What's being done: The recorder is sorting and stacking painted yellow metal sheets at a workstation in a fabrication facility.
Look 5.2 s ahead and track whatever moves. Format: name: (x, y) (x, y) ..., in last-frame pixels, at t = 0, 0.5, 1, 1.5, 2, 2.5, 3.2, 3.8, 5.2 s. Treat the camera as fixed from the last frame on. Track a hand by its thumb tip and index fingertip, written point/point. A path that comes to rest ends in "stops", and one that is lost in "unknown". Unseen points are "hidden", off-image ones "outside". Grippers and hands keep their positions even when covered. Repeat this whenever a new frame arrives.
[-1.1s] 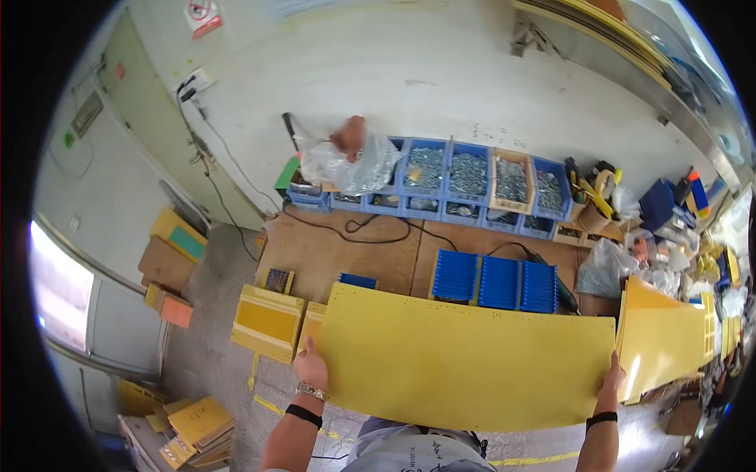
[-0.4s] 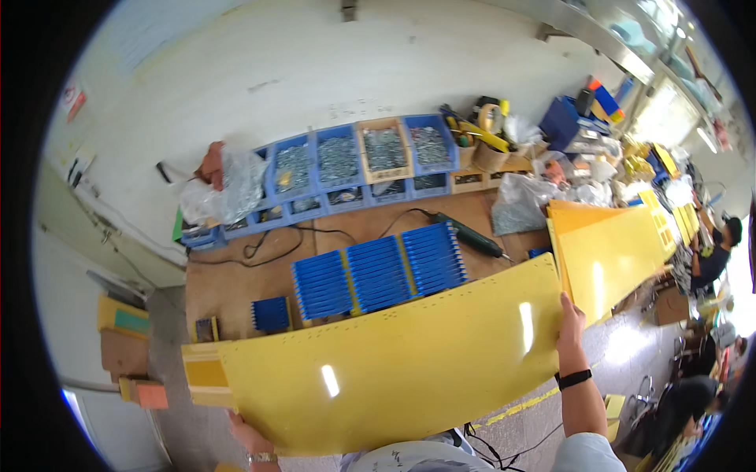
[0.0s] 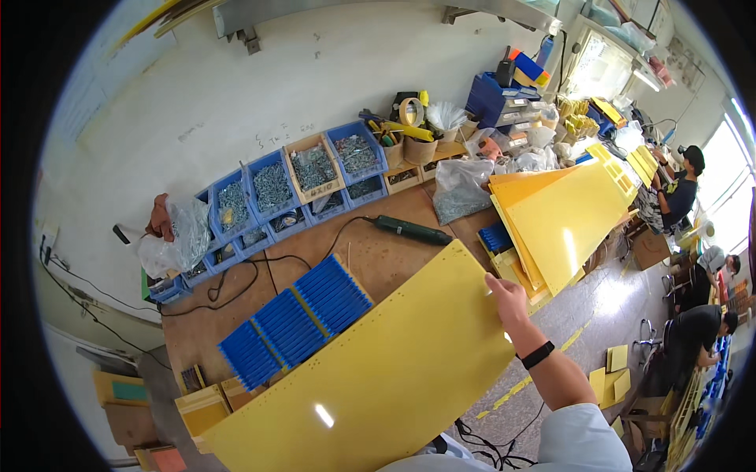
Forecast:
large yellow panel with blue slotted racks: (378, 375) (356, 391) (361, 431) (362, 415) (378, 380) (386, 382) (398, 354) (377, 339) (371, 341)
left hand: outside outside outside (230, 468)/outside (230, 458)/(241, 450) (240, 433)/(258, 437) (256, 431)/(276, 438) (248, 416)/(272, 422) (263, 415)/(269, 422)
right hand: (489, 276)/(487, 288) (466, 302)/(467, 310) (545, 340)/(534, 344) (542, 313)/(528, 315) (533, 290)/(526, 303) (575, 294)/(562, 302) (548, 243)/(539, 253) (524, 231)/(514, 242) (510, 238)/(518, 242)

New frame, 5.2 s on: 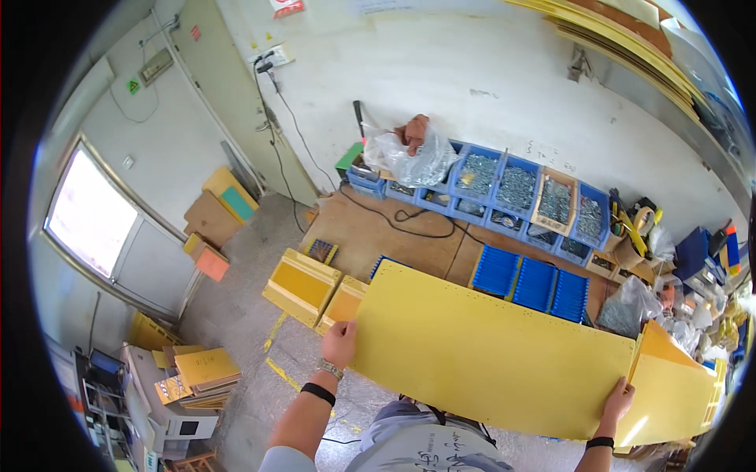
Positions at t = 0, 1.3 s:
large yellow panel with blue slotted racks: (484, 354) (524, 356)
left hand: (354, 322)/(350, 329) (350, 303)/(348, 302)

